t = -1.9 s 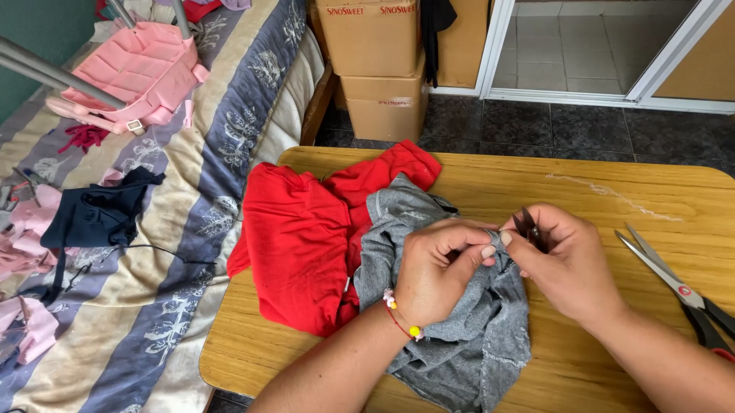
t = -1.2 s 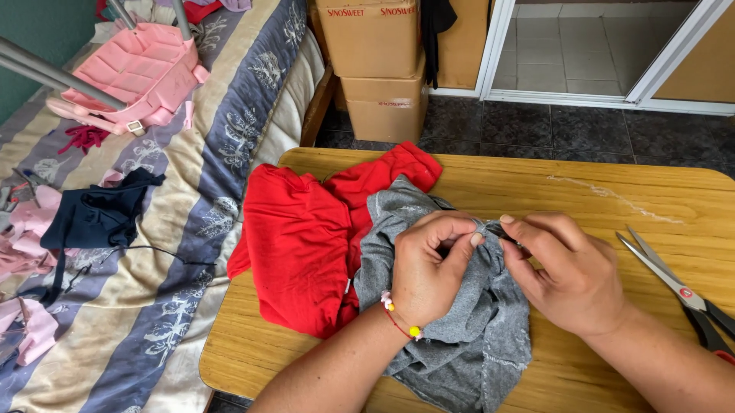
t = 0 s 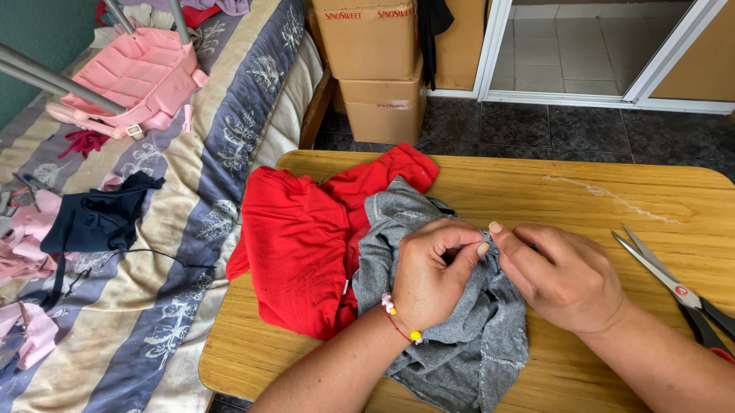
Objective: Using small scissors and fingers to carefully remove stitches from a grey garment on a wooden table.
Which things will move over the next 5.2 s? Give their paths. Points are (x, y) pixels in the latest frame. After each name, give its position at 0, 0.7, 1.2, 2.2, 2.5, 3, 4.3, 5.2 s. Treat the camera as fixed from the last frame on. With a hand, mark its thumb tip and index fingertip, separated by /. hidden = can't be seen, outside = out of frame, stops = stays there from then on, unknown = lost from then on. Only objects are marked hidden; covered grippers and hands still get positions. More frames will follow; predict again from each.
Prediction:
small black thread snips: (505, 241) (537, 235) (536, 232) (507, 236) (509, 241) (508, 240) (544, 229) (516, 236)
right hand: (503, 246)/(499, 235) (512, 235)/(519, 209) (511, 236)/(509, 236) (502, 241)/(508, 203) (503, 242)/(507, 229) (500, 244)/(507, 228) (515, 232)/(511, 236) (505, 241)/(511, 198)

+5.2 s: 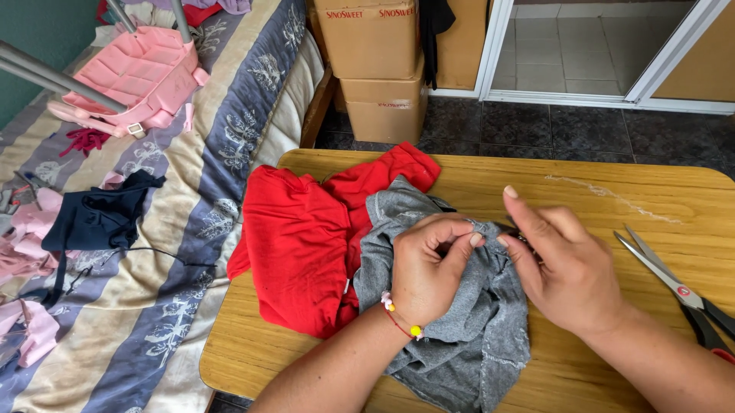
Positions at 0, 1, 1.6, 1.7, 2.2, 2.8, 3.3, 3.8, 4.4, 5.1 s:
small black thread snips: (517, 235) (496, 234) (493, 238) (494, 236) (528, 239) (532, 244) (524, 237) (502, 234) (499, 233) (542, 219)
left hand: (477, 232)/(480, 236) (484, 240)/(484, 248) (484, 241)/(487, 242) (483, 241)/(486, 242) (485, 245)/(492, 241) (479, 240)/(481, 236) (478, 232)/(478, 232) (477, 233)/(476, 231) (479, 235)/(479, 234) (481, 240)/(487, 239)
right hand: (505, 240)/(512, 197) (498, 242)/(499, 208) (502, 247)/(492, 215) (499, 250)/(494, 210) (501, 242)/(499, 239) (500, 244)/(497, 246) (505, 240)/(511, 189) (501, 243)/(498, 204) (500, 244)/(498, 203) (515, 228)/(517, 184)

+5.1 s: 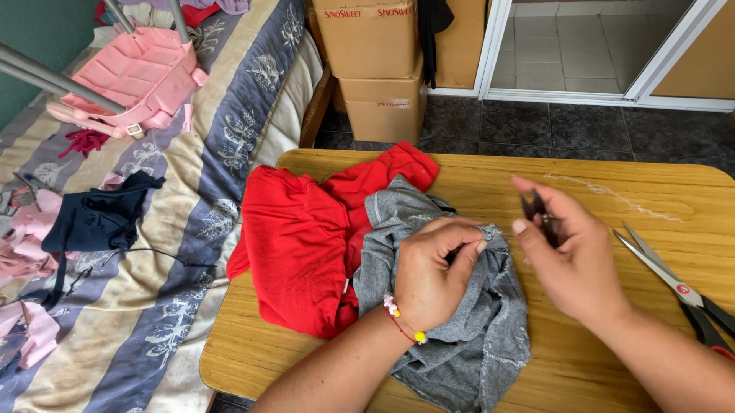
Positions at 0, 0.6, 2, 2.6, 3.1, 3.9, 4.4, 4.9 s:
small black thread snips: (541, 218) (541, 228) (498, 233) (492, 235) (490, 238) (488, 237) (535, 228) (536, 241)
left hand: (480, 239)/(485, 238) (494, 245)/(489, 250) (477, 236)/(479, 242) (481, 240)/(482, 246) (480, 243)/(483, 247) (483, 243)/(482, 246) (487, 245)/(491, 242) (486, 240)/(482, 238)
right hand: (514, 228)/(516, 183) (502, 230)/(505, 235) (497, 243)/(495, 205) (497, 251)/(495, 207) (504, 252)/(490, 212) (509, 252)/(488, 214) (507, 232)/(506, 234) (505, 236)/(507, 241)

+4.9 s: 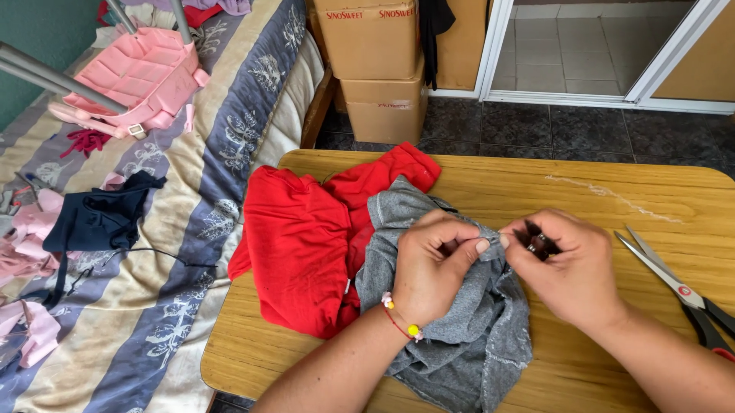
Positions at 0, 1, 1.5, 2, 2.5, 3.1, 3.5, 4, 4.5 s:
small black thread snips: (537, 242) (500, 234) (498, 235) (495, 235) (528, 234) (531, 240) (541, 228) (535, 239) (525, 234)
right hand: (506, 237)/(508, 242) (503, 244)/(498, 205) (503, 244)/(497, 206) (498, 247)/(497, 207) (506, 239)/(508, 187) (500, 244)/(490, 223) (512, 232)/(508, 230) (505, 236)/(504, 235) (507, 237)/(512, 183)

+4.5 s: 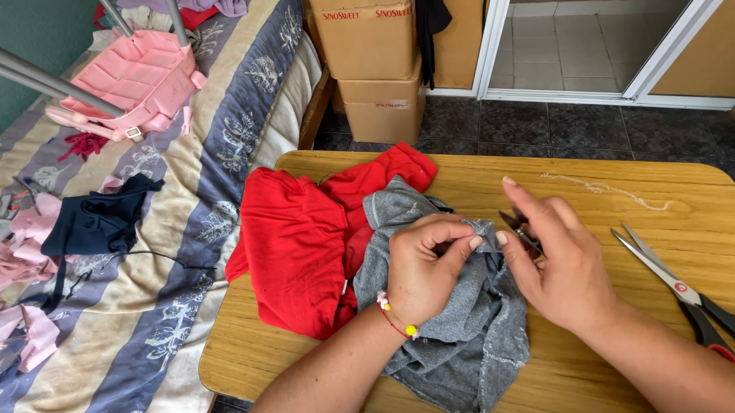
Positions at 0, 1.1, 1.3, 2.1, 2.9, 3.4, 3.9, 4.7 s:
small black thread snips: (523, 234) (495, 232) (493, 231) (487, 235) (524, 239) (537, 236) (533, 240) (503, 235)
left hand: (478, 236)/(475, 233) (476, 237)/(473, 231) (478, 238)/(476, 232) (482, 243)/(478, 238) (477, 241)/(483, 237) (495, 249)/(490, 250) (485, 244)/(485, 239) (475, 234)/(473, 230)
right hand: (504, 237)/(509, 183) (499, 242)/(493, 202) (497, 244)/(492, 204) (496, 240)/(494, 204) (497, 245)/(492, 205) (508, 235)/(503, 236) (502, 236)/(499, 237) (499, 244)/(499, 197)

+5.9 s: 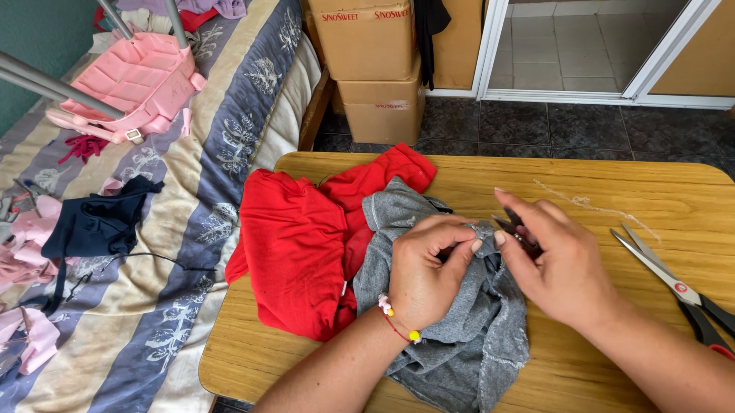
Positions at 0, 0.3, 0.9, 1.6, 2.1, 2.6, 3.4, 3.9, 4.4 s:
small black thread snips: (518, 233) (524, 239) (532, 245) (503, 237) (499, 237) (490, 236) (541, 224) (536, 235) (506, 237)
right hand: (501, 239)/(499, 192) (496, 239)/(495, 241) (500, 240)/(497, 239) (497, 245)/(497, 201) (494, 245)/(496, 202) (494, 246)/(495, 204) (510, 225)/(508, 226) (507, 232)/(506, 235) (498, 243)/(502, 196)

